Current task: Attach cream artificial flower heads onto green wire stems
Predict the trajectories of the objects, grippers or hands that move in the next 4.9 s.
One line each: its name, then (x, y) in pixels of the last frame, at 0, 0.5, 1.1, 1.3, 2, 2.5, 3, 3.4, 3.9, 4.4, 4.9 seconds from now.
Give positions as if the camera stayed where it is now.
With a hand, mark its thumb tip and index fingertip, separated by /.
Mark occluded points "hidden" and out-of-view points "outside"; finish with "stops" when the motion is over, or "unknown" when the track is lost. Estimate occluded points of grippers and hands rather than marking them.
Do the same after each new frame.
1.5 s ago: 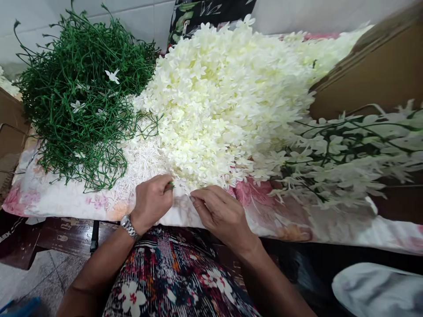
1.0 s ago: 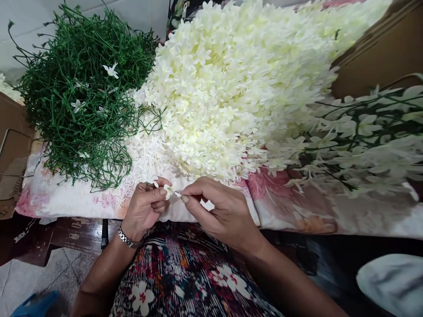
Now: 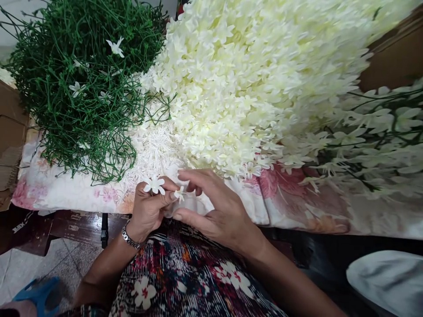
green stem with cream blossom: (159, 188) (162, 190) (161, 193) (163, 193) (166, 192) (169, 193) (171, 190) (162, 188) (167, 197) (173, 195) (174, 193)
left hand: (179, 193)/(173, 190) (178, 193)/(178, 189) (172, 194)/(174, 193) (172, 194)/(175, 194) (171, 193)/(175, 195) (170, 193)/(174, 197) (172, 192)/(175, 196) (173, 193)/(174, 190) (178, 197)/(183, 198) (174, 196)/(178, 201) (172, 194)/(174, 201)
right hand: (178, 210)/(178, 178) (189, 197)/(182, 194) (191, 198)/(187, 199) (189, 197)/(185, 198) (186, 192)/(182, 194) (183, 192)/(182, 195) (183, 191)/(182, 196) (197, 202)/(187, 194) (192, 199)/(184, 198) (190, 196)/(187, 199) (187, 194)/(183, 197)

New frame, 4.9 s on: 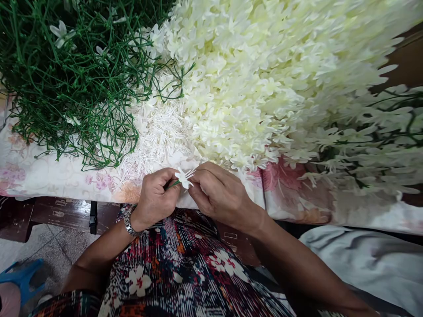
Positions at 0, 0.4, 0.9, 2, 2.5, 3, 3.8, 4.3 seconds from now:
green stem with cream blossom: (178, 181) (165, 173) (168, 179) (177, 188) hidden hidden hidden hidden
left hand: (176, 183)/(178, 191) (178, 180)/(177, 183) (182, 184)/(181, 185) (188, 191)/(191, 175) (146, 178)/(156, 169) (142, 176)/(148, 169) (109, 154)/(109, 152) (154, 193)/(165, 186)
right hand: (195, 184)/(190, 187) (203, 201)/(197, 181) (198, 190)/(192, 186) (205, 187)/(199, 186) unknown

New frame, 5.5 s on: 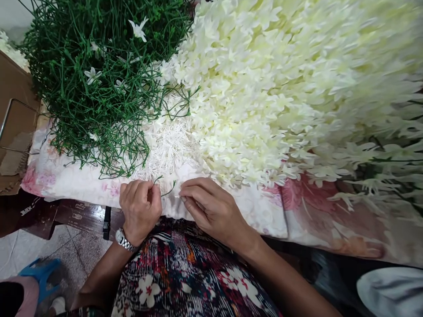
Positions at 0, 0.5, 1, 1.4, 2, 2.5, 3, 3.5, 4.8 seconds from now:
green wire stem: (164, 190) (173, 191) (188, 198) (193, 186) (200, 190) (188, 189) (184, 193) (178, 193) (189, 203)
cream flower head: hidden hidden hidden hidden (228, 198) (210, 188) (207, 195) (205, 196) (216, 203)
left hand: (153, 187)/(153, 192) (168, 198)/(170, 201) (195, 201)/(208, 194) (208, 188)/(215, 186) (224, 192)/(225, 195) (205, 185)/(207, 190) (200, 194)/(207, 192) (199, 195)/(200, 193) (200, 201)/(216, 196)
right hand: (189, 199)/(180, 196) (193, 208)/(186, 206) (213, 216)/(201, 215) (259, 189)/(251, 183) (238, 202)/(235, 200) (217, 195)/(214, 190) (213, 202)/(212, 198) (195, 218)/(211, 177) (225, 207)/(216, 200)

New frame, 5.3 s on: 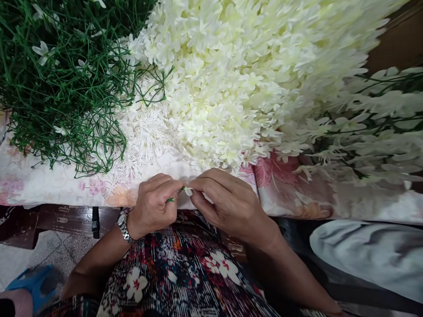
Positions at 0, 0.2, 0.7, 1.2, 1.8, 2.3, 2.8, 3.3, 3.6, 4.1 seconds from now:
green wire stem: (172, 199) (173, 197) (175, 195) (172, 191) (165, 190) (169, 193) (170, 191) (162, 183) (174, 190) (181, 191)
cream flower head: (188, 190) (187, 189) (186, 186) (183, 183) (181, 185) (184, 182) (180, 180) (188, 194) (183, 214) hidden
left hand: (173, 192)/(187, 190) (172, 191)/(184, 191) (172, 191)/(183, 192) (172, 188)/(182, 190) (173, 186)/(186, 188) (174, 188)/(183, 190) (172, 186)/(182, 189) (157, 177)/(172, 171) (166, 188)/(184, 183) (170, 191)/(184, 187)
right hand: (196, 193)/(190, 193) (194, 189)/(188, 191) (191, 188)/(186, 190) (187, 185)/(183, 187) (195, 191)/(190, 185) (192, 187)/(187, 188) (189, 185)/(183, 187) (202, 204)/(194, 195) (187, 200)/(182, 189) (192, 190)/(188, 187)

